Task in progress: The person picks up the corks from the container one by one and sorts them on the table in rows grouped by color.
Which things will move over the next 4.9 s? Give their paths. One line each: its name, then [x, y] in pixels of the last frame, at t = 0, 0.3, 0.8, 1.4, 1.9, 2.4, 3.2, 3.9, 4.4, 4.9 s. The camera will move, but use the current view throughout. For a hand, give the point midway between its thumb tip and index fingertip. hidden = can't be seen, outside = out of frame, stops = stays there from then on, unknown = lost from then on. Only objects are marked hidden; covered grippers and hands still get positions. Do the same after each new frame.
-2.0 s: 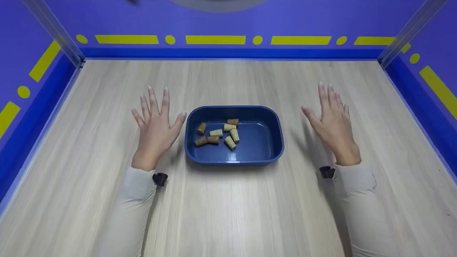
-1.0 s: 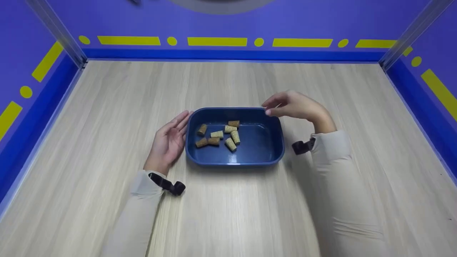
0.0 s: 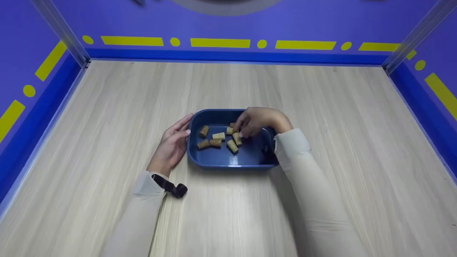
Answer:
light tan cork: [237, 139] [237, 140] [239, 142] [243, 138] [246, 130] [254, 120] [273, 108] [284, 111] [287, 117] [286, 118]
right hand: [242, 136] [239, 139] [240, 143] [243, 140] [246, 133] [256, 125] [273, 111] [286, 114] [288, 119] [288, 120]

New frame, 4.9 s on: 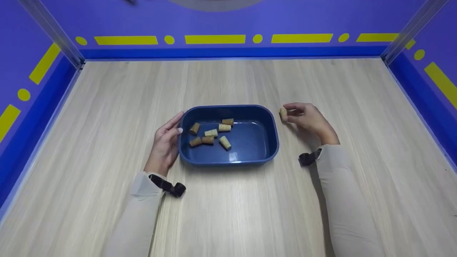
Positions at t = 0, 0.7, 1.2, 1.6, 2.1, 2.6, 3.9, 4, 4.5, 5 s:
right hand: [286, 116] [286, 116] [289, 115] [289, 107] [275, 104] [257, 111] [227, 141] [227, 142] [227, 146] [228, 148]

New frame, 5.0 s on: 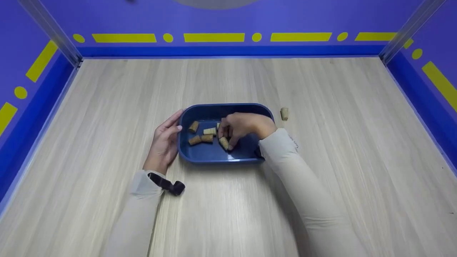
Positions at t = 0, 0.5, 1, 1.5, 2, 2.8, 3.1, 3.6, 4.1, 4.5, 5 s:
light tan cork: [225, 143] [223, 142] [223, 139] [227, 128] [236, 117] [262, 102] [271, 102] [282, 106] [290, 108] [293, 113] [292, 114]
right hand: [227, 146] [226, 146] [226, 142] [229, 131] [239, 120] [266, 104] [275, 105] [286, 109] [294, 111] [297, 114] [296, 116]

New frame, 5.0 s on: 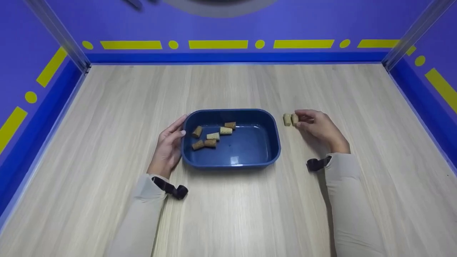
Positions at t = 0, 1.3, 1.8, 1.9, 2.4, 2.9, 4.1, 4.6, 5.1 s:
right hand: [299, 121] [300, 119] [297, 112] [295, 111] [280, 106] [250, 113] [229, 129] [228, 133] [230, 135]

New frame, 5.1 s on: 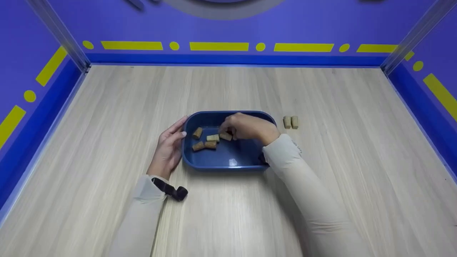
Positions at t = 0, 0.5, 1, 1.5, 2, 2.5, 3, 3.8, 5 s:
light tan cork: [226, 136] [227, 137] [227, 136] [231, 126] [246, 115] [264, 110] [278, 111] [296, 118] [302, 122]
right hand: [230, 137] [230, 137] [231, 137] [235, 128] [248, 118] [268, 113] [283, 113] [300, 119] [305, 125]

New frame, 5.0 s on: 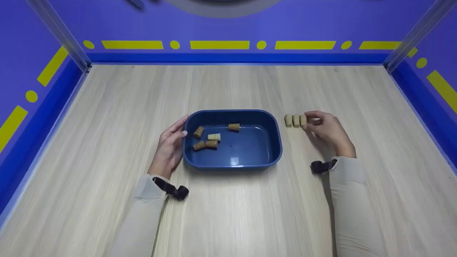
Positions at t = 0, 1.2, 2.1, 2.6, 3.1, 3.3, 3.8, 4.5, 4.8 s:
light tan cork: [214, 137] [214, 137] [214, 137] [214, 137] [214, 137] [214, 137] [214, 137] [220, 137] [223, 140]
right hand: [307, 124] [307, 122] [280, 104] [249, 116] [231, 130] [226, 132] [218, 138] [220, 141] [225, 142]

